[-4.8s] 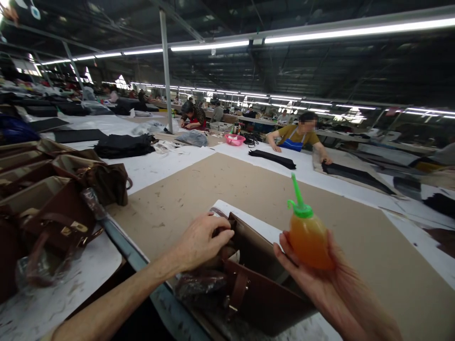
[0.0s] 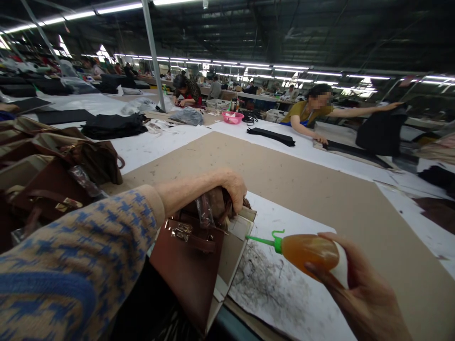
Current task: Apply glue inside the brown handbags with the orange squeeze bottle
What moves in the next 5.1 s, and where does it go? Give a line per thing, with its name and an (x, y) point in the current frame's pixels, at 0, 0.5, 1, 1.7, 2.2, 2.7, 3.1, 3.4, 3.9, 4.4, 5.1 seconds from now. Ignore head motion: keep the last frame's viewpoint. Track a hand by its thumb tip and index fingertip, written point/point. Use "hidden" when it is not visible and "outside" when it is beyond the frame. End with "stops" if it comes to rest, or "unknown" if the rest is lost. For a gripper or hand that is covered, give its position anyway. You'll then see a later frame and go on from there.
dark brown handbag: (203, 254) (199, 257) (199, 253) (197, 259) (198, 240) (198, 224) (198, 212) (196, 217) (188, 225) (187, 230) (186, 232)
orange squeeze bottle with green nozzle: (311, 254) (297, 284) (283, 304) (300, 272) (284, 288) (296, 277) (285, 247) (270, 233) (267, 243) (268, 248) (262, 258)
right hand: (311, 259)/(317, 238) (298, 288)/(302, 265) (287, 313)/(290, 286) (301, 282)/(309, 256) (287, 296)/(291, 269) (298, 273)/(302, 260) (285, 249)/(293, 237) (269, 235)/(277, 221) (266, 241)/(271, 234) (268, 246)/(270, 240) (262, 256)/(263, 248)

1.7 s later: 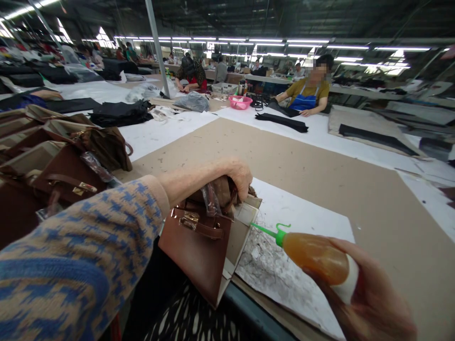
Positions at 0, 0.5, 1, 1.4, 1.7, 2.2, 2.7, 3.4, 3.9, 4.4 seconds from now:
dark brown handbag: (208, 242) (208, 224) (207, 208) (207, 197) (205, 202) (197, 210) (197, 214) stops
orange squeeze bottle with green nozzle: (317, 259) (297, 272) (310, 262) (297, 233) (281, 219) (277, 228) (278, 234) (272, 243) (269, 260) (267, 263)
right hand: (317, 268)/(328, 243) (300, 280)/(306, 255) (312, 259)/(316, 247) (297, 235)/(305, 224) (280, 221)/(289, 208) (277, 227)/(282, 221) (279, 232)/(281, 226) (272, 241)/(273, 233) (270, 256)/(270, 246) (270, 258)/(268, 249)

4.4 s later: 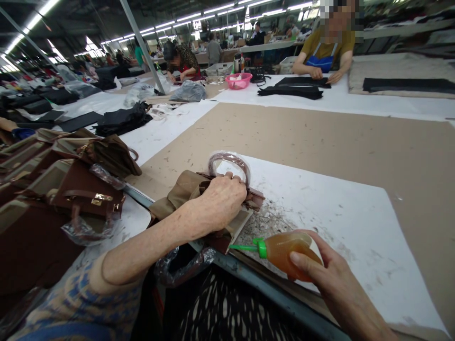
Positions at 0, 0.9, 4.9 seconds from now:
dark brown handbag: (205, 210) (204, 211) (42, 267)
orange squeeze bottle with green nozzle: (290, 253) (293, 225) hidden
left hand: (237, 201)/(237, 198) (235, 203)/(237, 197) outside/(4, 267)
right hand: (293, 248)/(290, 237) (292, 229)/(299, 214) unknown

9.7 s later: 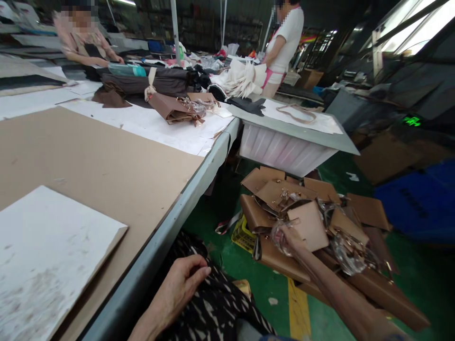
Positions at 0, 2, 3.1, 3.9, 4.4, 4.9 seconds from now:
bunch of tan handbags with wrapped handles: (304, 227) (202, 245) (212, 230) (229, 237) (232, 236) (240, 247)
left hand: (210, 266)/(207, 278) (198, 292)/(214, 300) (230, 237)/(219, 214) (252, 236)/(253, 244) (246, 243)/(243, 264) (246, 248)/(244, 266)
right hand: (278, 221)/(277, 225) (244, 225)/(244, 221) (296, 182)/(295, 183) (235, 266)/(230, 243) (272, 214)/(274, 213) (283, 190)/(282, 198)

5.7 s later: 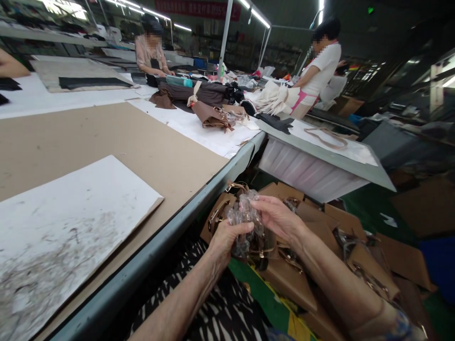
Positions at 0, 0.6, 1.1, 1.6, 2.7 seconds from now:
bunch of tan handbags with wrapped handles: (238, 225) (234, 227) (244, 237) (255, 226) (258, 206)
tan handbag with wrapped handles: (370, 270) (370, 270) hidden hidden (334, 230)
left hand: (255, 227)/(253, 219) (234, 223)/(227, 231) (238, 253)/(236, 259) (236, 236)/(241, 244) (255, 213)/(254, 215)
right hand: (251, 206)/(248, 205) (268, 195)/(267, 198) (301, 193)/(302, 194) (301, 187)/(297, 186) (353, 213)/(350, 218)

